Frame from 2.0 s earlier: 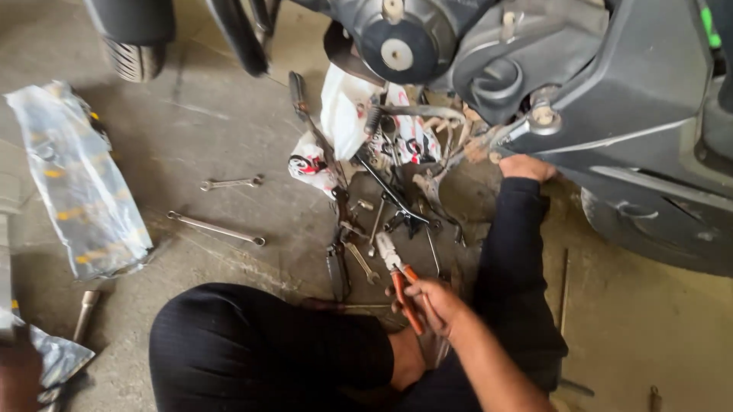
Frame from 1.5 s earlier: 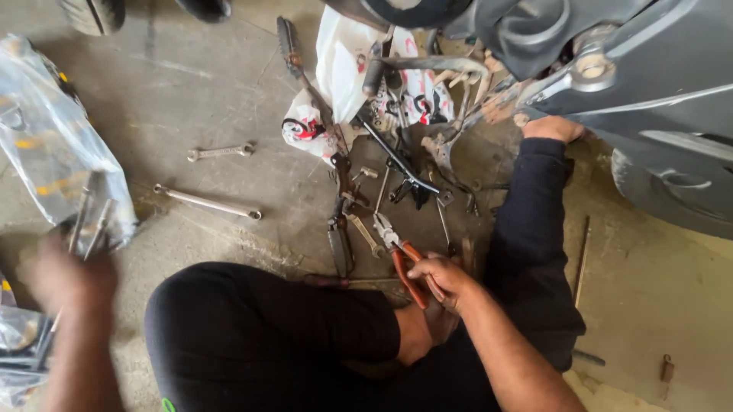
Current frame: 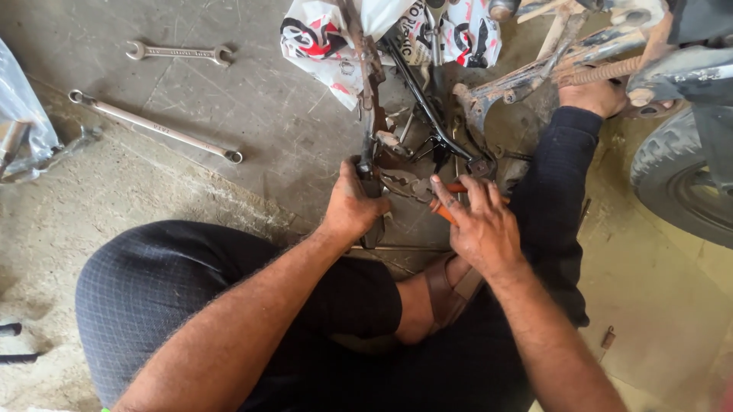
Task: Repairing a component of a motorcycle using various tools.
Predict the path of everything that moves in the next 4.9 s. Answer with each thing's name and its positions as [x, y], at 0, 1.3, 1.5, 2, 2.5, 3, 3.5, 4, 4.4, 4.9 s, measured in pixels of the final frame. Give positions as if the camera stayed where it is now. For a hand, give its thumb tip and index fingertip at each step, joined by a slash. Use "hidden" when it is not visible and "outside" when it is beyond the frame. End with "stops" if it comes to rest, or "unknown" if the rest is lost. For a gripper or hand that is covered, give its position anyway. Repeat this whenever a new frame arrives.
orange-handled pliers: [433, 195] [420, 211] [418, 215] [437, 192] [427, 191] [427, 194] [426, 205] [418, 224] [415, 228] [416, 230]
rusty footrest bar with rubber pegs: [369, 80] [366, 90] [370, 91] [369, 90] [361, 89] [360, 92] [359, 96] [368, 96] [375, 97] [384, 97]
left hand: [388, 202]/[364, 161] [392, 198]/[372, 158] [391, 196]/[374, 153] [392, 189]/[374, 147] [392, 190]/[371, 147] [393, 196]/[372, 163] [391, 198]/[370, 164] [393, 203]/[373, 163] stops
right hand: [461, 218]/[432, 180] [416, 229]/[425, 217] [420, 243]/[420, 230] [450, 207]/[443, 170] [441, 209]/[436, 166] [442, 200]/[440, 172] [426, 218]/[429, 176] [411, 253]/[408, 245] [415, 250]/[413, 226] [418, 266]/[411, 254]

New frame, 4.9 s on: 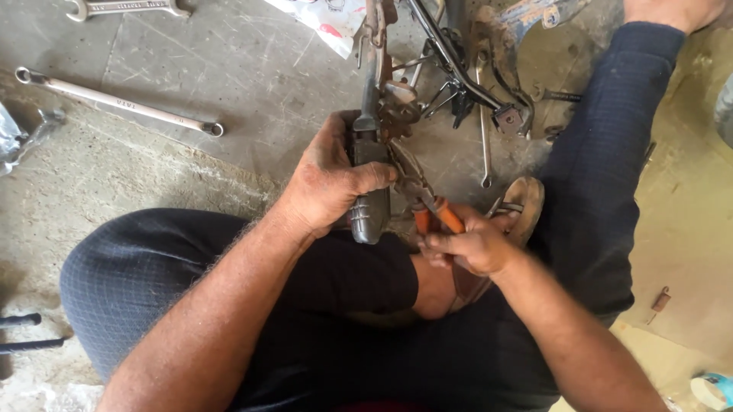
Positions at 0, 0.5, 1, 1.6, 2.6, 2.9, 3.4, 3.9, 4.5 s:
orange-handled pliers: [426, 200] [432, 213] [410, 176] [412, 164] [450, 107] [444, 110] [381, 145] [432, 117] [388, 136]
rusty footrest bar with rubber pegs: [374, 40] [382, 45] [335, 26] [335, 13] [365, 3] [363, 0] [363, 6] outside outside
left hand: [391, 176]/[373, 123] [390, 179]/[373, 121] [344, 126]/[326, 76] [350, 130]/[332, 82] [357, 133]/[356, 84] [357, 136]/[353, 85] [350, 139]/[351, 92] [348, 140]/[349, 94] [343, 139]/[344, 95]
right hand: [429, 241]/[421, 227] [441, 243]/[439, 221] [417, 205]/[424, 175] [423, 186]/[420, 181] [423, 137]/[413, 147] [428, 134]/[412, 140] [385, 161]/[386, 173] [419, 138]/[408, 151] [393, 157]/[391, 157]

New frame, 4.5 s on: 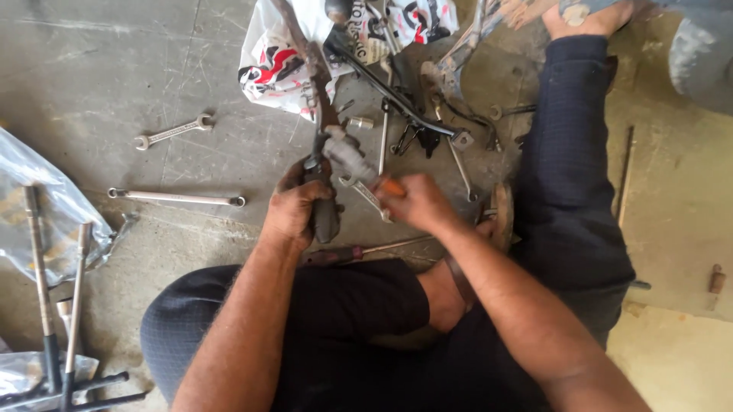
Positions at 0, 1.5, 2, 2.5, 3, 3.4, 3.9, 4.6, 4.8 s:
orange-handled pliers: [372, 177] [396, 173] [371, 195] [382, 183] [395, 172] [361, 198] [428, 203] hidden hidden
rusty footrest bar with rubber pegs: [318, 86] [322, 95] [323, 92] [321, 94] [320, 93] [315, 99] [311, 101] [311, 97] [291, 68]
left hand: [327, 192]/[324, 157] [305, 169]/[327, 173] [306, 169]/[324, 164] [302, 171]/[322, 167] [302, 170]/[320, 164] [303, 172]/[319, 167] [306, 172]/[313, 168] [316, 158]/[294, 156] [300, 145]/[288, 145]
right hand: [380, 193]/[380, 194] [396, 208]/[394, 187] [383, 207]/[383, 219] [387, 199]/[383, 201] [388, 192]/[383, 196] [372, 216]/[381, 222] [450, 223]/[449, 210] unknown

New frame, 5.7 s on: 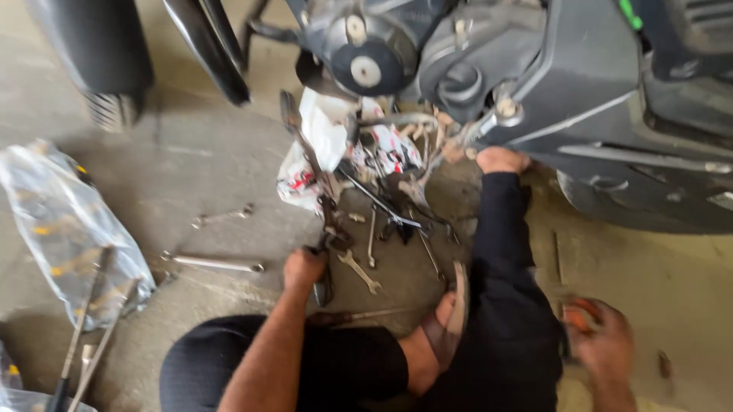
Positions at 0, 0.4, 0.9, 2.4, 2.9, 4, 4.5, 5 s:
orange-handled pliers: [575, 324] [602, 385] [555, 379] stops
long screwdriver with pink and grey handle: [355, 317] [355, 317] [363, 319] [419, 243] [424, 247] [410, 250] [411, 251] [511, 267]
left hand: [325, 250]/[313, 254] [324, 242]/[316, 243] [307, 244]/[301, 234] [342, 278]/[317, 254] [343, 280]/[316, 253] [341, 282]/[316, 253] [341, 282]/[315, 251] outside/[65, 190]
right hand: [562, 316]/[586, 304] [594, 370]/[623, 379] [380, 315]/[373, 307] [430, 236]/[429, 238] [441, 243]/[436, 246] [402, 247]/[404, 244] [396, 247]/[400, 244] [538, 266]/[540, 266]

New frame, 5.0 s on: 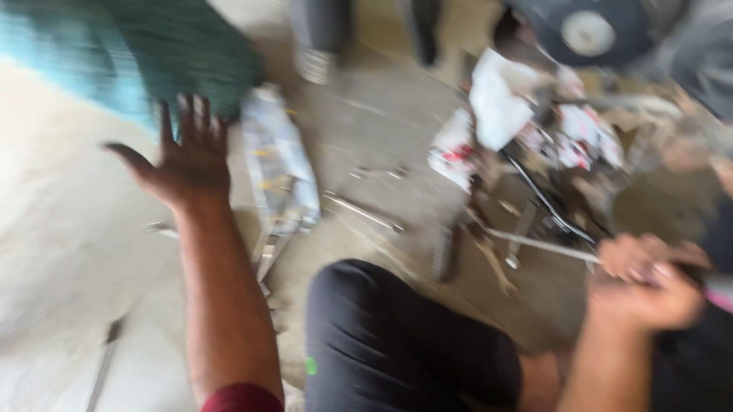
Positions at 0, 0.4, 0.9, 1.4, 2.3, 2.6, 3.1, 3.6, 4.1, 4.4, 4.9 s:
rusty footrest bar with rubber pegs: [473, 177] [473, 177] [473, 177] [473, 177] [473, 177] [473, 177] [473, 177] [473, 177] [473, 177] [473, 177] [373, 141]
long screwdriver with pink and grey handle: [619, 263] [593, 250] [619, 257] [601, 261] [469, 277] [453, 280] [441, 269] [430, 258] stops
pink-handled circlip pliers: hidden hidden [240, 205] [374, 207] [312, 195] [328, 170] [428, 234] [461, 206] [375, 124] [377, 152] [491, 241]
left hand: [111, 150]/[169, 102] outside [204, 217]/[226, 192] [331, 194]/[366, 163] [316, 188]/[317, 188] [350, 189]/[319, 173] [412, 240]/[416, 220] [351, 161]/[337, 154] [365, 136]/[368, 132] [364, 132]/[369, 130] [397, 204]/[374, 193]
right hand: [659, 269]/[661, 270] [624, 256]/[626, 254] [641, 252]/[632, 259] [603, 249]/[601, 246] [434, 278]/[442, 269] [421, 301]/[424, 274] [446, 256]/[434, 216] [462, 240]/[477, 211] [371, 148]/[383, 120] [383, 181]/[388, 148] [493, 269]/[489, 258]

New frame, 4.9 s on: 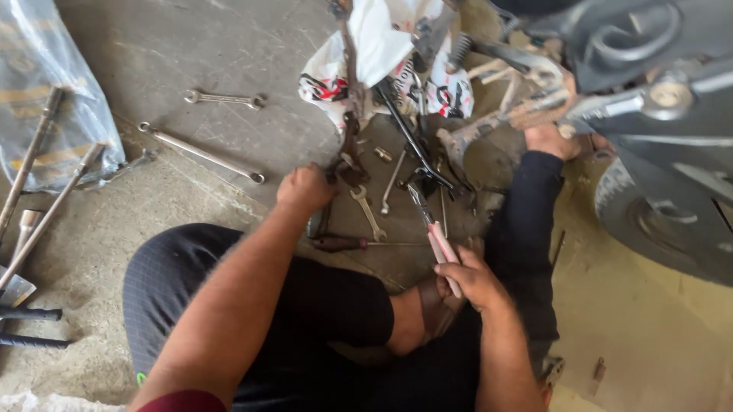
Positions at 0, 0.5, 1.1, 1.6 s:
long screwdriver with pink and grey handle: [368, 243] [368, 243] [369, 249] [422, 232]
pink-handled circlip pliers: [438, 237] [433, 236] [445, 225] [533, 237]
left hand: [341, 185]/[313, 167] [329, 201]/[300, 174] [361, 251]/[351, 243] [472, 277]/[473, 239]
right hand: [438, 266]/[432, 253] [442, 271]/[446, 235] [451, 266]/[453, 229] [509, 287]/[517, 230]

